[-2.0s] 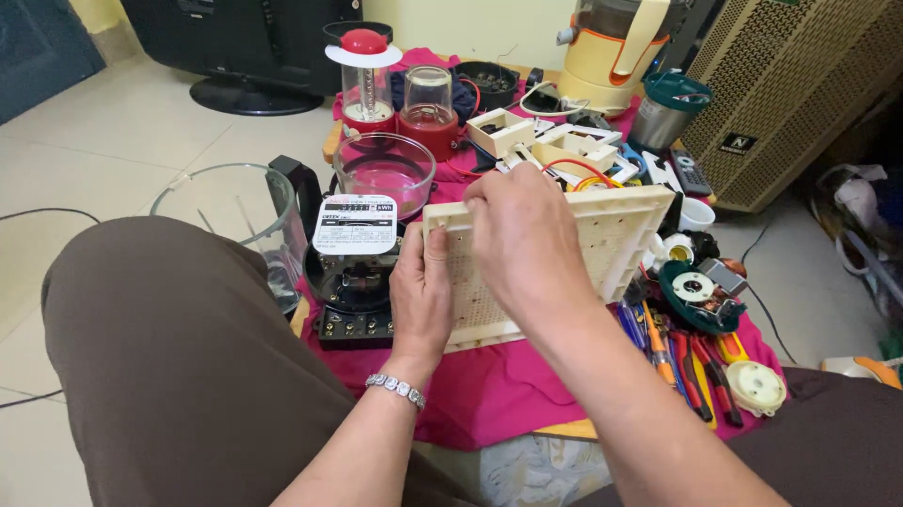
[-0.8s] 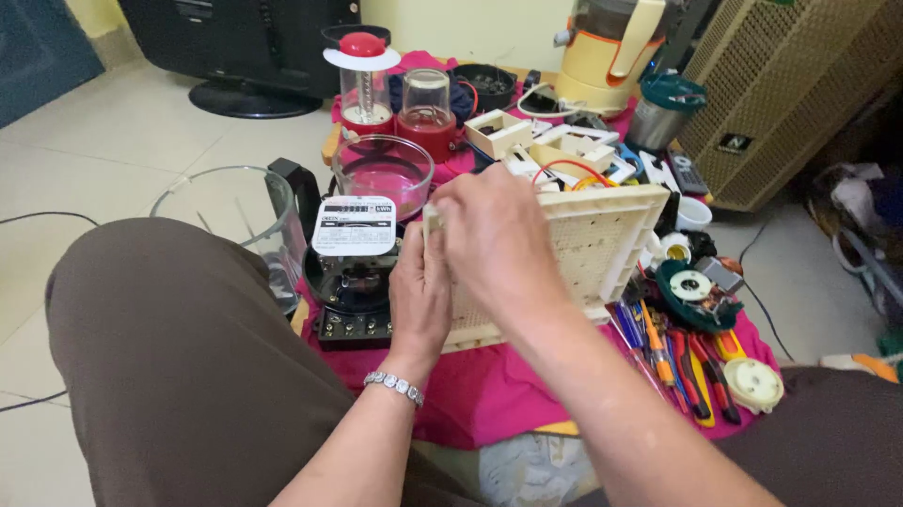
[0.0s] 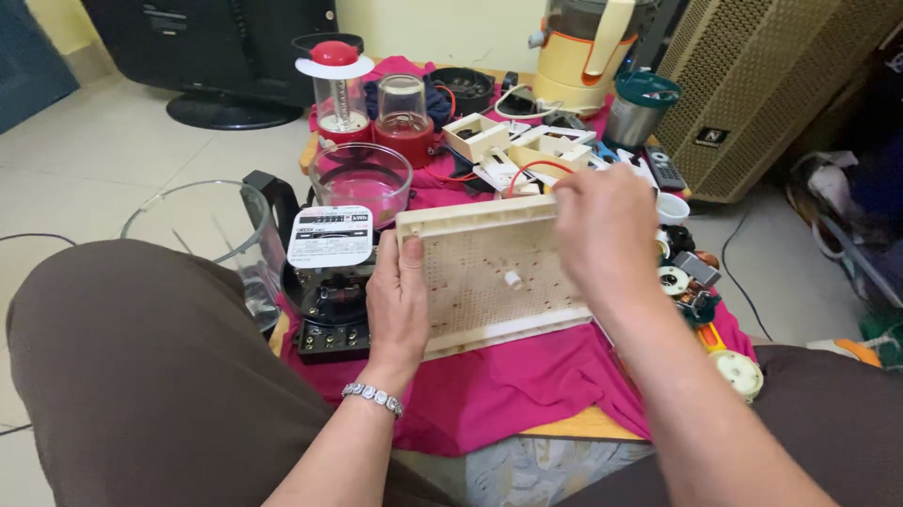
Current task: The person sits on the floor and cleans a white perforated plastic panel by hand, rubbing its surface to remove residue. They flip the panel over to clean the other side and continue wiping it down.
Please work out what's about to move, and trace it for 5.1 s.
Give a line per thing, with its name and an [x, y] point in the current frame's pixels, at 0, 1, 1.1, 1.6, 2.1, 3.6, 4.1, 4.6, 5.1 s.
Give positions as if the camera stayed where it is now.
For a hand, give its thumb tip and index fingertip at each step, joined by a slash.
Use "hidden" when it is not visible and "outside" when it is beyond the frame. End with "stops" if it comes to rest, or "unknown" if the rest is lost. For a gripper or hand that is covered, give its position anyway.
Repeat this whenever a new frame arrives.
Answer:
white perforated plastic panel: [504, 276] [509, 269] [510, 272] [498, 282] [477, 290] [489, 290] [497, 293] [498, 285] [498, 283]
left hand: [412, 236]/[425, 245] [415, 235]/[425, 245] [414, 240]/[423, 240] [412, 230]/[426, 228] [390, 229]/[405, 221] [385, 236]/[410, 225] [391, 234]/[418, 229] [387, 237]/[413, 242] [391, 234]/[415, 246]
right hand: [561, 192]/[557, 193] [628, 176]/[614, 178] [654, 181]/[645, 179] [581, 209]/[580, 196] [472, 224]/[470, 215] [430, 238]/[428, 230] [436, 244]/[437, 236] [443, 275]/[444, 271] [512, 348]/[504, 342]

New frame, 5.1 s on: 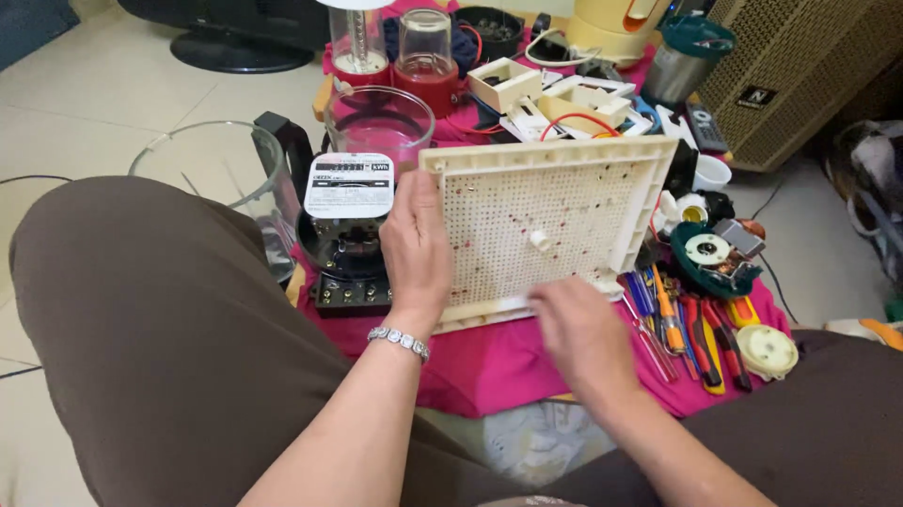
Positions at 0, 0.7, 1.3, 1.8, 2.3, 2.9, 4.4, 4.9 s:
left hand: [422, 176]/[445, 192] [438, 196]/[442, 230] [441, 202]/[444, 238] [440, 203]/[442, 242] [442, 205]/[443, 241] [442, 200]/[442, 239] [443, 203]/[446, 241] [436, 202]/[449, 241]
right hand: [538, 306]/[530, 299] [563, 294]/[561, 291] [591, 294]/[595, 294] [610, 293]/[604, 289] [597, 295]/[592, 292] [593, 287]/[606, 284] [580, 295]/[581, 296] [588, 295]/[591, 294]

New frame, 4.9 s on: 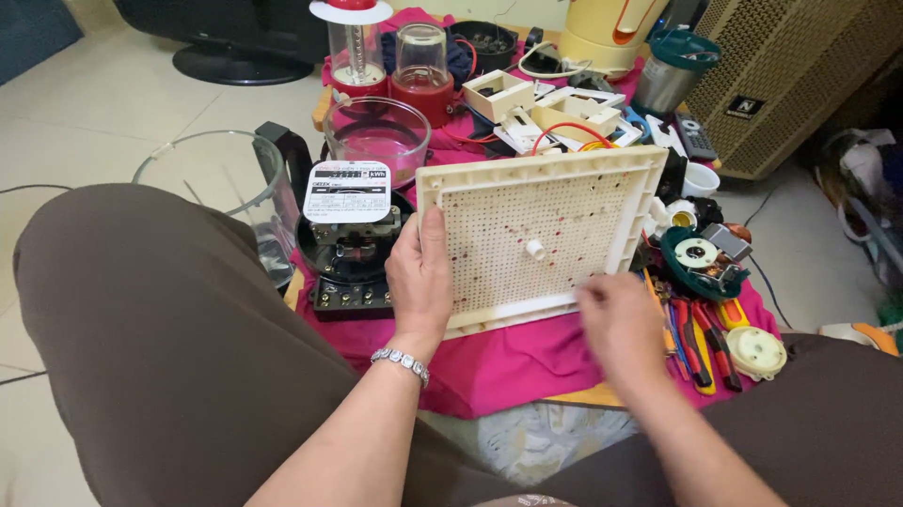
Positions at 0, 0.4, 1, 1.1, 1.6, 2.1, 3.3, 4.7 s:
left hand: [432, 208]/[445, 247] [422, 209]/[444, 241] stops
right hand: [582, 299]/[586, 298] [548, 305]/[549, 302] [481, 318]/[479, 322] [441, 331]/[448, 332] [497, 314]/[492, 308] [467, 325]/[468, 318] [448, 231]/[449, 228] [527, 300]/[528, 300]

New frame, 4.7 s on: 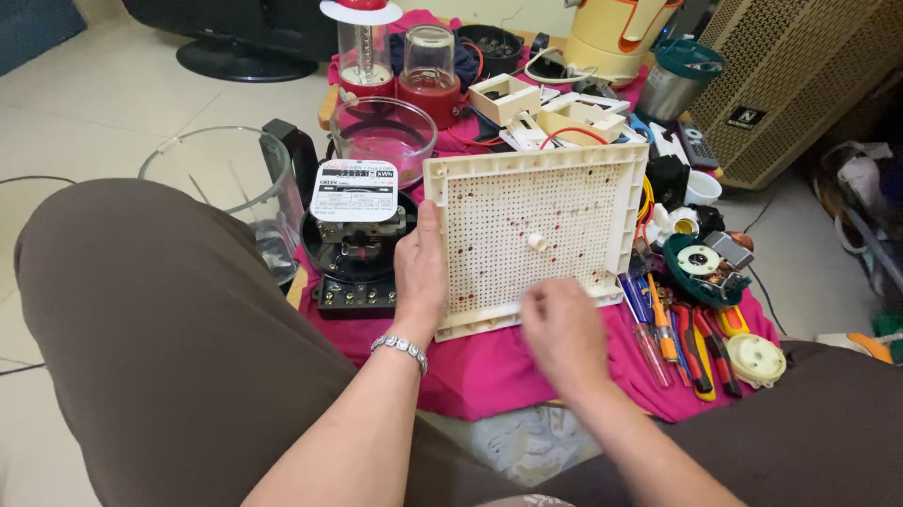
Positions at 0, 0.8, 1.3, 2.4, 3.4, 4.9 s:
left hand: [421, 207]/[461, 236] [420, 213]/[457, 247] [421, 209]/[459, 244] [427, 207]/[457, 247] [432, 205]/[455, 248] [421, 213]/[449, 217]
right hand: [529, 302]/[530, 302] [523, 270]/[528, 270] [542, 278]/[549, 256] [555, 266]/[551, 259] [561, 259]/[563, 249] [453, 225]/[451, 215]

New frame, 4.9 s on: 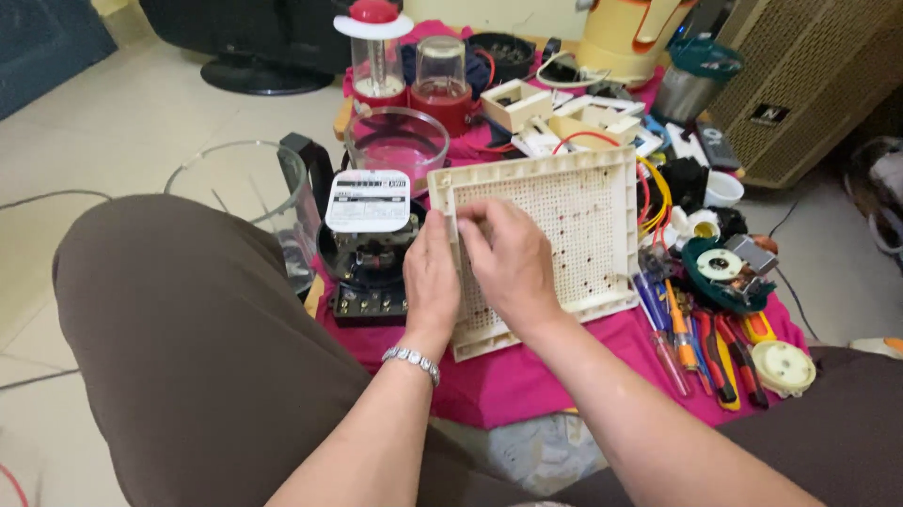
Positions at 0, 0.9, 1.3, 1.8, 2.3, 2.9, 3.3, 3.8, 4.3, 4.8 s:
white perforated plastic panel: [535, 251] [539, 250] [538, 248] [538, 243] [537, 243] [543, 240] [546, 235] [549, 238] [541, 236] [535, 237]
small grayish cleaning wad: hidden [509, 255] [522, 256] [537, 256] [552, 257] hidden hidden hidden hidden [572, 241]
left hand: [431, 214]/[460, 218] [432, 209]/[464, 224] [431, 209]/[461, 223] [430, 205]/[462, 221] [485, 219]/[465, 223] [486, 217]/[471, 223] [491, 214]/[476, 218] [496, 216]/[479, 226] [488, 217]/[471, 221] [480, 216]/[467, 227]
right hand: [463, 226]/[461, 216] [518, 259]/[515, 254] [521, 215]/[516, 208] [507, 232]/[508, 227] [559, 271]/[560, 264] [625, 209]/[631, 207] [618, 260]/[625, 261] [622, 242]/[629, 238] [616, 254]/[618, 252] [578, 248]/[582, 240]

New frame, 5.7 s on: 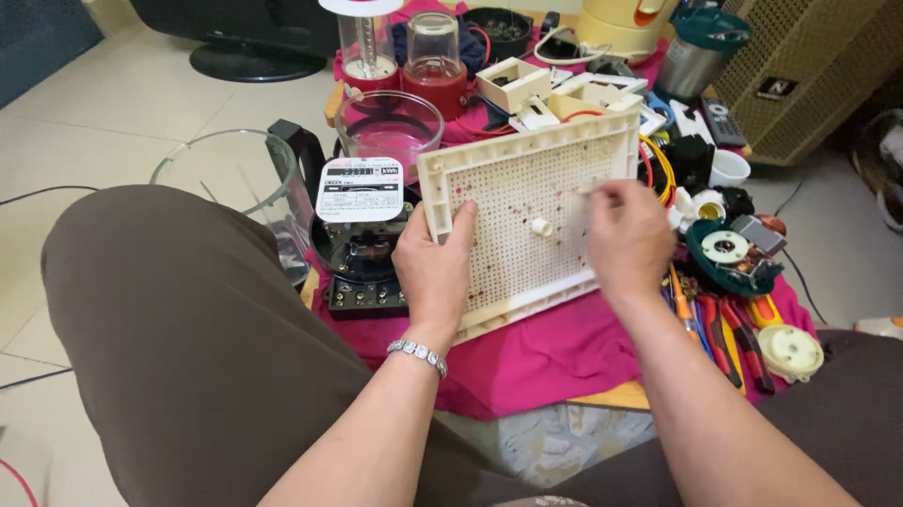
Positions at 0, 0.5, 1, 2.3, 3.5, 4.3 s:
small grayish cleaning wad: [581, 201] [555, 215] [587, 184] hidden hidden hidden
right hand: [600, 199]/[602, 195] [565, 210]/[566, 206] [592, 184]/[603, 173] [557, 169]/[559, 163] [557, 164]/[572, 151] [500, 187]/[502, 182]

